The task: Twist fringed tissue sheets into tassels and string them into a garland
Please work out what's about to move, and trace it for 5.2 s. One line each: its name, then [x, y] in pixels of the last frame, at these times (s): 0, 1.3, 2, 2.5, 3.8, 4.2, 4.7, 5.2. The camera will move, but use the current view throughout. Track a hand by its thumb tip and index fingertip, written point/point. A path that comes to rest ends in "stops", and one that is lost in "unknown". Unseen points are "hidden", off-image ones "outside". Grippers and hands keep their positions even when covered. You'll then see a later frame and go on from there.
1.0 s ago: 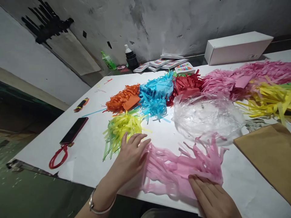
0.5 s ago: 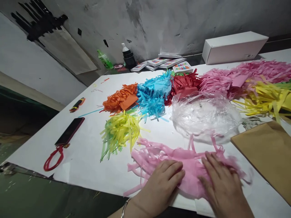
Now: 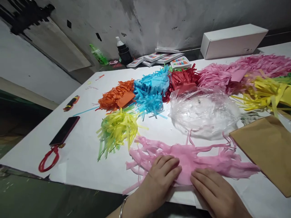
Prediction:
pink fringed tissue sheet: [186, 162] [184, 157] [188, 161] [190, 162] [179, 156] [182, 158] [180, 159] [176, 159]
left hand: [177, 181]/[183, 171] [171, 162]/[174, 168] [164, 165]/[172, 168] [173, 169]/[180, 171] [171, 151]/[171, 157] [177, 166]/[180, 165] [168, 161]/[170, 164] [168, 158]/[168, 159]
right hand: [200, 188]/[189, 182] [202, 167]/[195, 167] [219, 172]/[215, 159] [223, 198]/[223, 175] [195, 168]/[184, 163] [192, 169]/[183, 165] [192, 156]/[193, 165] [189, 168]/[181, 167]

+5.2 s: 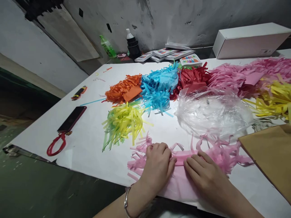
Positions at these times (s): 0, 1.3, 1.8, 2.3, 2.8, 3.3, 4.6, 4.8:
pink fringed tissue sheet: [181, 159] [185, 160] [183, 159] [185, 158] [189, 163] [191, 161] [237, 137] [253, 129]
pink fringed tissue sheet: [181, 185] [181, 185] [181, 185] [181, 185] [181, 185] [181, 185] [201, 170] [220, 175]
left hand: [172, 157]/[172, 157] [174, 163]/[175, 165] [175, 160]/[176, 161] [180, 162]/[180, 165] [183, 165]/[181, 167] [180, 162]/[181, 163] [187, 167]/[194, 157] [200, 174]/[205, 171]
right hand: [194, 168]/[185, 167] [202, 166]/[194, 167] [197, 168]/[188, 166] [194, 165]/[189, 169] [204, 173]/[193, 172] [201, 164]/[198, 169] unknown

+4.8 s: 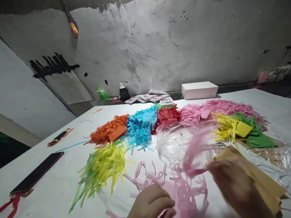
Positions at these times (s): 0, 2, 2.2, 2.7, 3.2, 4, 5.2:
pink fringed tissue sheet: [198, 154] [188, 172] [187, 173] [187, 174] [182, 176] [183, 175] [179, 179]
pink fringed tissue sheet: [180, 200] [158, 182] stops
right hand: [208, 179]/[197, 175] [179, 151]/[180, 163] [177, 147]/[180, 158] [178, 148]/[181, 159] [178, 153]/[178, 163] [178, 152]/[182, 165] [177, 159]/[180, 171]

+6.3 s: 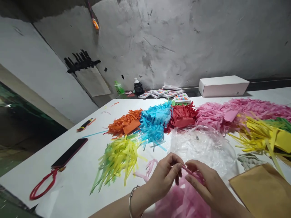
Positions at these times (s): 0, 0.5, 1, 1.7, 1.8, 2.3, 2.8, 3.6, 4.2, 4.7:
pink fringed tissue sheet: [193, 182] [148, 148] [135, 140] stops
pink fringed tissue sheet: [169, 203] [171, 216] outside [182, 216] outside [191, 213] [187, 207] [186, 206] [187, 204] [189, 197]
left hand: [182, 164]/[183, 168] [121, 142]/[122, 140] unknown
right hand: [187, 175]/[186, 179] [185, 216]/[174, 201] outside outside outside outside/[203, 205] outside outside/[191, 215] [198, 203]/[197, 205] [201, 200]/[197, 189]

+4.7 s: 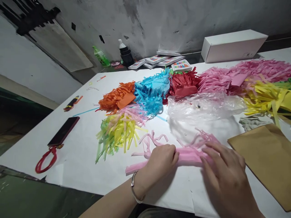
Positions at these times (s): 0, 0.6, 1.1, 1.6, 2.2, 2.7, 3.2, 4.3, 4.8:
pink fringed tissue sheet: [189, 156] [183, 163] [182, 162] [184, 160] [187, 172] [184, 168] [181, 171] [183, 171] [178, 173]
left hand: [175, 152]/[172, 159] [178, 168]/[181, 172] [172, 158]/[171, 163] [177, 164]/[178, 158] [171, 171]/[176, 175] [169, 169]/[175, 172] [174, 170]/[178, 173] [170, 168]/[170, 172] [172, 170]/[176, 172]
right hand: [203, 158]/[200, 150] [198, 175]/[185, 170] [194, 157]/[194, 164] [190, 165]/[186, 171] [207, 175]/[197, 170] [231, 162]/[222, 151] [192, 178]/[182, 174] [222, 159]/[228, 148] [186, 174]/[181, 177]

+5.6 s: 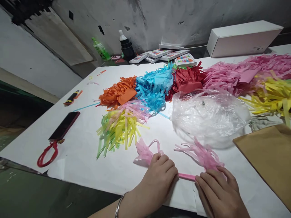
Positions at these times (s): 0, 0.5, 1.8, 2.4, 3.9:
pink fringed tissue sheet: [187, 177] [187, 176] hidden [209, 131] [204, 132]
left hand: [176, 174]/[177, 178] [181, 174]/[179, 179] [203, 125]/[200, 130] [187, 121]/[189, 123] [205, 120]/[196, 122]
right hand: [201, 183]/[194, 182] [197, 181]/[188, 178] unknown

